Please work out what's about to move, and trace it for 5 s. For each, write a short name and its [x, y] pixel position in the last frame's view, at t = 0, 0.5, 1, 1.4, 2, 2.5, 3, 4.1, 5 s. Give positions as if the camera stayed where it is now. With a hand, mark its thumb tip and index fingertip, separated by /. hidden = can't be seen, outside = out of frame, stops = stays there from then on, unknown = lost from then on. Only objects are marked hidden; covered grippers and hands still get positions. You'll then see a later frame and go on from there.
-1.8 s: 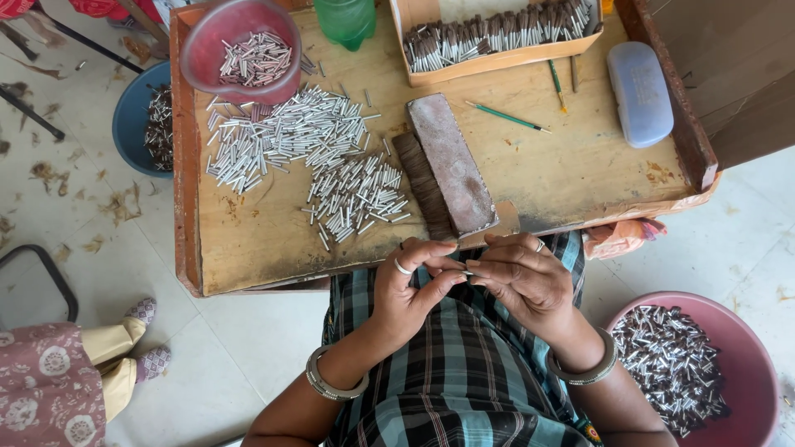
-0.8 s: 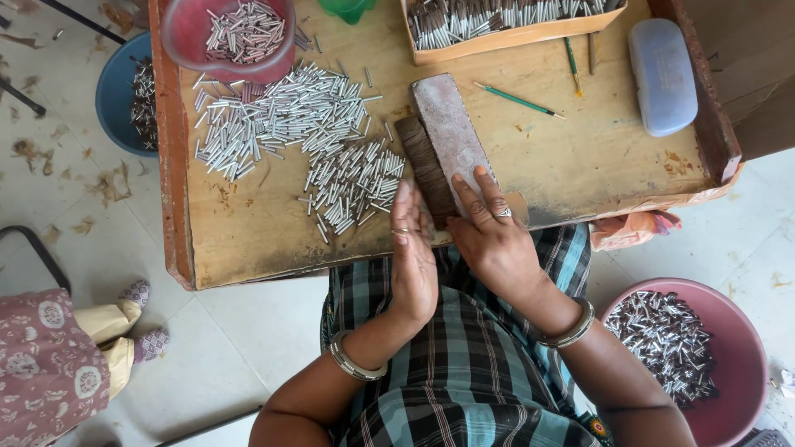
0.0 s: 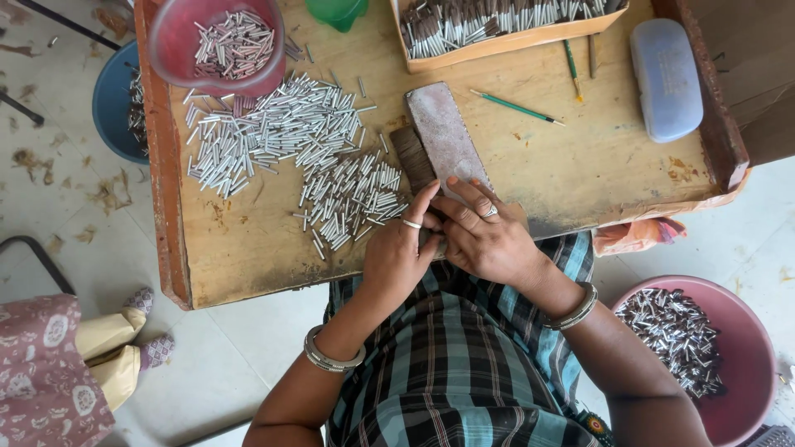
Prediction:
brown leaf wrapper: [434, 243] [459, 262] [439, 247] [450, 265] [462, 255] [454, 265] [455, 273] [459, 261] [462, 281]
left hand: [439, 240]/[432, 181] [457, 273]/[463, 235] [436, 251]/[441, 253] [401, 241]/[401, 232] [378, 230]/[384, 224] [446, 273]/[449, 257] [452, 279]/[445, 258] [444, 266]/[435, 241] [457, 284]/[446, 260]
right hand: [451, 233]/[438, 215] [480, 265]/[469, 246] [443, 287]/[446, 249] [455, 264]/[455, 259] [463, 259]/[463, 255] [469, 271]/[469, 266] [465, 296]/[467, 273] [485, 299]/[491, 279] [473, 286]/[473, 276]

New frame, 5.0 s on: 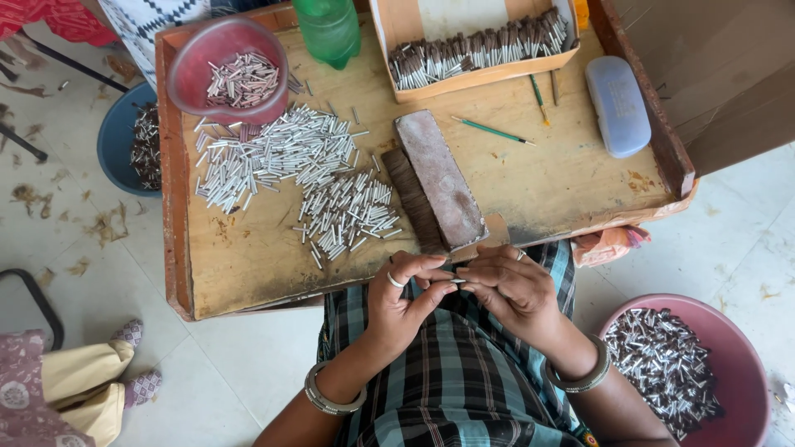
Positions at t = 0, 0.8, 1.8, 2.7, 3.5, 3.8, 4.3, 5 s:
brown leaf wrapper: hidden hidden hidden [442, 220] hidden hidden [441, 253] [428, 250]
left hand: [451, 284]/[441, 261] [404, 230]/[403, 217] [383, 224]/[378, 186] [431, 232]/[401, 169] [389, 238]/[389, 195] [390, 241]/[387, 197] [391, 252]/[394, 203] [427, 257]/[411, 206]
right hand: [466, 285]/[466, 275] [405, 181]/[400, 151] [439, 237]/[425, 192] [456, 233]/[451, 210] [439, 251]/[434, 230] [447, 261]/[434, 213] [454, 257]/[452, 236] [443, 251]/[434, 226]

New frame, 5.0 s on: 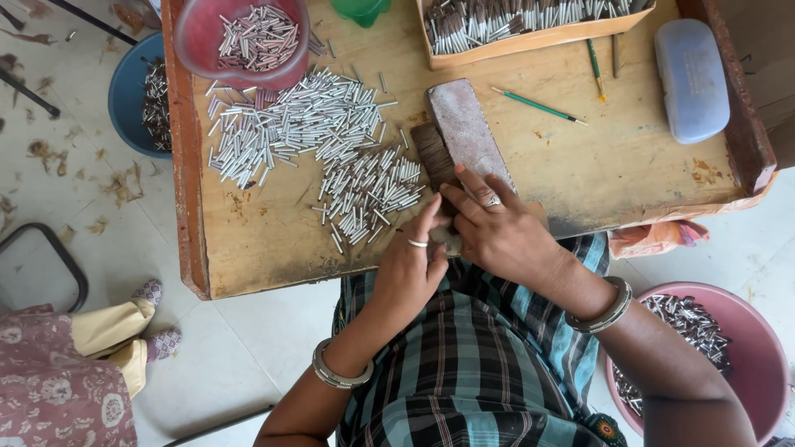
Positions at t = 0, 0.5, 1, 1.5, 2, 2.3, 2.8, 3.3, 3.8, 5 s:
brown leaf wrapper: [446, 240] [452, 245] [481, 269] [454, 249] [473, 258] [477, 252] [470, 259] [472, 272] stops
left hand: [445, 245]/[429, 191] [454, 242]/[442, 183] [473, 276]/[480, 256] [449, 254]/[456, 257] [281, 182]/[270, 176] [332, 194]/[329, 193] [462, 268]/[466, 252] [462, 271]/[465, 259] [471, 282]/[463, 257] [471, 279]/[461, 252]
right hand: [463, 240]/[453, 211] [467, 234]/[461, 222] [485, 276]/[477, 263] [457, 266]/[460, 253] [471, 252]/[471, 248] [474, 252]/[476, 249] [480, 262]/[481, 259] [485, 282]/[480, 270] [489, 292]/[488, 272] [489, 282]/[490, 268]

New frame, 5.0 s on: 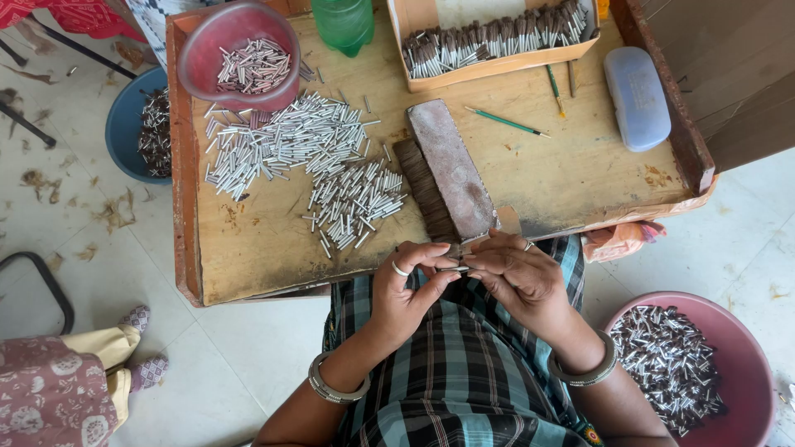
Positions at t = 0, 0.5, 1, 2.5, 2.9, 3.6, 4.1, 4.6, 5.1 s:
brown leaf wrapper: hidden hidden hidden [464, 275] [435, 251] [458, 251] [455, 259] [457, 264] [456, 266]
left hand: [455, 276]/[445, 249] [455, 275]/[448, 247] [411, 250]/[408, 202] [457, 274]/[459, 260] [432, 254]/[441, 257] [252, 191]/[247, 190] [446, 269]/[451, 256] stops
right hand: [471, 278]/[472, 264] [470, 277]/[471, 266] [450, 248]/[452, 239] [468, 279]/[459, 269] [441, 268]/[443, 253] [459, 253]/[462, 245] [468, 262]/[466, 260] [469, 268]/[473, 262] [465, 270]/[469, 263]

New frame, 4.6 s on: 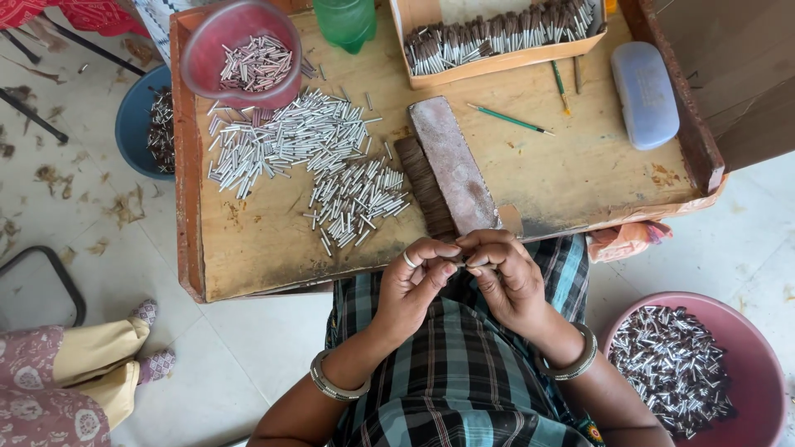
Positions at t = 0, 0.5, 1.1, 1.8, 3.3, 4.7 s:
brown leaf wrapper: [458, 261] [457, 262] [456, 271] [460, 277] [459, 270] hidden
left hand: [449, 269]/[453, 254] [447, 271]/[451, 254] [450, 275]/[446, 263] [454, 281]/[445, 257] [452, 272]/[441, 248] [438, 248]/[433, 224]
right hand: [470, 265]/[474, 259] [466, 267]/[469, 260] [467, 287]/[470, 270] [475, 289]/[475, 270] [471, 276]/[473, 264] [445, 245]/[440, 227]

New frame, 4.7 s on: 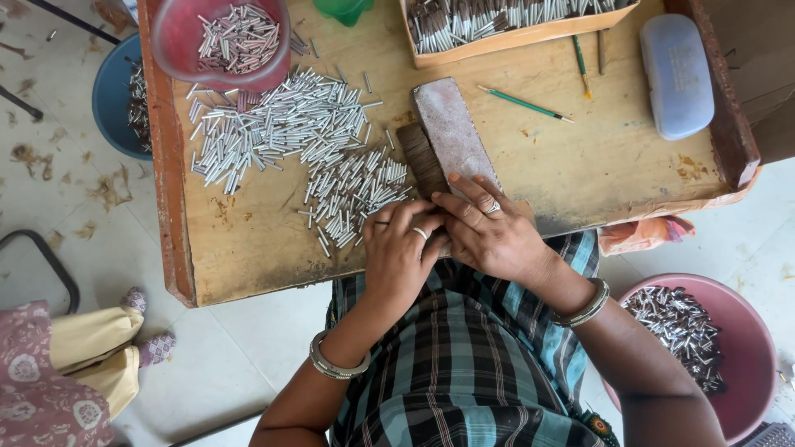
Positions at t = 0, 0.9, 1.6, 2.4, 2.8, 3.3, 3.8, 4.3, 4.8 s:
brown leaf wrapper: [443, 243] [469, 280] [456, 263] [467, 251] [469, 264] [462, 270] [464, 280] [466, 283] [469, 286]
left hand: [444, 242]/[439, 216] [468, 284]/[473, 268] [423, 242]/[422, 232] [332, 211]/[329, 206] [457, 272]/[463, 261] [452, 272]/[458, 261] [461, 284]/[455, 263] stops
right hand: [452, 239]/[447, 220] [475, 280]/[469, 272] [463, 260]/[465, 256] [473, 256]/[472, 251] [483, 267]/[481, 263] [475, 279]/[475, 269] [474, 298]/[477, 275] [479, 296]/[481, 280] [481, 297]/[485, 282]

